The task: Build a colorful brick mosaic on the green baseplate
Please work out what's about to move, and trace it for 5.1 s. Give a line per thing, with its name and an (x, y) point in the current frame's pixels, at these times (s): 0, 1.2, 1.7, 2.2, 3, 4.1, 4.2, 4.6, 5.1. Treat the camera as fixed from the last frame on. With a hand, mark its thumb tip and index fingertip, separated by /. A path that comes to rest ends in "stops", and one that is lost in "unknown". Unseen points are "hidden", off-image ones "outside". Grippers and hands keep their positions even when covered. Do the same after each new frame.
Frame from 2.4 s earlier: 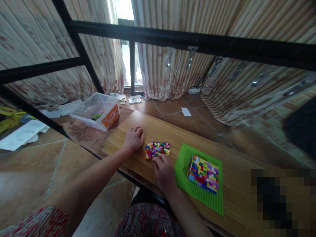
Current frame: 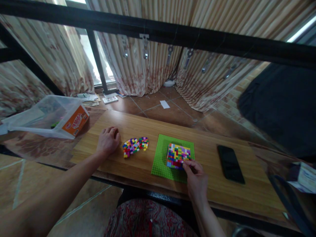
left hand: (119, 134)/(119, 130) (119, 134)/(119, 131) (119, 134)/(119, 131) (119, 134)/(119, 131) (119, 134)/(119, 130) (117, 133)/(118, 130) (118, 133)/(118, 131) (141, 149)/(143, 146) (145, 148)/(147, 147)
right hand: (185, 164)/(185, 162) (188, 162)/(188, 163) (187, 162)/(188, 162) (188, 161)/(188, 159) (186, 155)/(185, 151) (163, 163)/(171, 147) (176, 163)/(181, 150) (198, 168)/(196, 162) (198, 169)/(196, 164)

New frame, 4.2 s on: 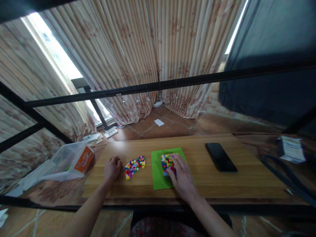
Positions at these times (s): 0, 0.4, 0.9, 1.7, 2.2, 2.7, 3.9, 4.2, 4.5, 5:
small toy brick: hidden hidden hidden hidden hidden (149, 167) (157, 166) (166, 169) (173, 167) hidden
left hand: (120, 160)/(120, 158) (140, 168)/(142, 165) (144, 166)/(146, 165) (142, 168)/(144, 165) (142, 167)/(145, 165) (149, 169)/(151, 171) (156, 167)/(159, 168) (165, 170)/(167, 171) (172, 170)/(176, 172) (176, 169)/(177, 171)
right hand: (169, 171)/(171, 158) (192, 171)/(192, 166) stops

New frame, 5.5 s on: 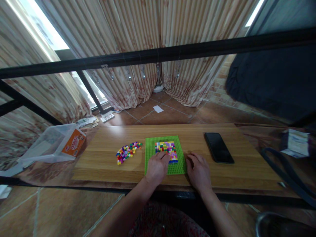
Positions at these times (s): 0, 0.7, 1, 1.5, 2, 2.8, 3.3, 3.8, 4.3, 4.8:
small green brick: hidden hidden hidden hidden hidden (137, 162) (138, 168) (138, 168) (140, 166) (140, 166)
left hand: (169, 159)/(170, 161) (169, 164)/(171, 160) (156, 161)/(158, 156) (135, 152)/(134, 151) (136, 158)/(137, 156) (136, 164)/(139, 163) (139, 170)/(141, 169) (138, 169)/(140, 169) (138, 168)/(140, 164) (138, 167)/(140, 166)
right hand: (188, 160)/(187, 156) (188, 160)/(187, 156) (188, 161)/(187, 157) (188, 161)/(187, 157) (188, 161)/(187, 157) (181, 166)/(181, 160) (141, 166)/(141, 166) (140, 166)/(140, 168) (143, 166)/(142, 163) (143, 165)/(142, 164)

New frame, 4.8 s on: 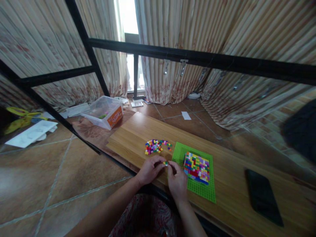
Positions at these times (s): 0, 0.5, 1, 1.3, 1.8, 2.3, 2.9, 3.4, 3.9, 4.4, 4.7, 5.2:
small green brick: (166, 165) (166, 165) (166, 164) (168, 164) (177, 170) (188, 177) (196, 172) (196, 172) hidden hidden hidden hidden
left hand: (165, 164)/(167, 164) (165, 165)/(167, 166) (165, 165)/(167, 165) (166, 166)/(166, 163) (166, 168)/(167, 167) (167, 170)/(168, 171) (166, 167)/(169, 167) (165, 164)/(168, 163) (166, 165)/(169, 163) (158, 155)/(160, 151) (156, 148)/(157, 146) (156, 155)/(157, 150)
right hand: (170, 165)/(167, 163) (168, 166)/(165, 167) (169, 164)/(167, 165) (170, 165)/(167, 164) (169, 167)/(165, 167) (189, 181)/(186, 177) (198, 172)/(196, 173) (198, 173)/(197, 173) (200, 171)/(204, 168) (200, 171)/(204, 168) (199, 172)/(203, 169) (205, 173)/(205, 171)

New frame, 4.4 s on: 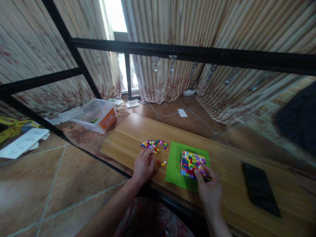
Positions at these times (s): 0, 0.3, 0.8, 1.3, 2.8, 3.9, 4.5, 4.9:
left hand: (154, 157)/(156, 152) (152, 149)/(153, 147) (152, 157)/(153, 151) (148, 152)/(149, 151) (154, 161)/(153, 159) (156, 166)/(155, 164) (151, 165)/(153, 163) (150, 162)/(156, 157)
right hand: (197, 170)/(201, 166) (197, 170)/(201, 167) (202, 172)/(203, 169) (186, 168)/(185, 163) (161, 156)/(158, 157) (155, 163)/(152, 163) (157, 165)/(153, 165) (158, 161)/(154, 158)

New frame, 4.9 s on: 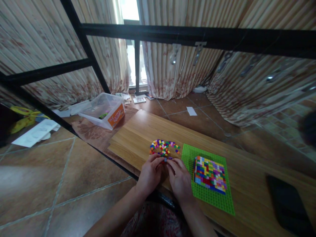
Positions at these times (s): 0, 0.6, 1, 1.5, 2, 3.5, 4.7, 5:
small red brick: hidden hidden (151, 155) (153, 156) (159, 166) hidden hidden hidden
small yellow brick: hidden hidden hidden hidden hidden hidden (164, 174) (166, 167)
left hand: (160, 165)/(167, 160) (154, 155)/(154, 155) (150, 157)/(154, 155) (152, 161)/(156, 156) (160, 168)/(159, 168) (162, 151)/(163, 154) (166, 173)/(164, 178) (162, 170)/(162, 172)
right hand: (169, 165)/(164, 161) (162, 166)/(156, 163) (166, 164)/(160, 160) (161, 162)/(157, 159) (160, 167)/(158, 166) (173, 163)/(168, 161) (166, 172)/(164, 170) (167, 170)/(164, 168)

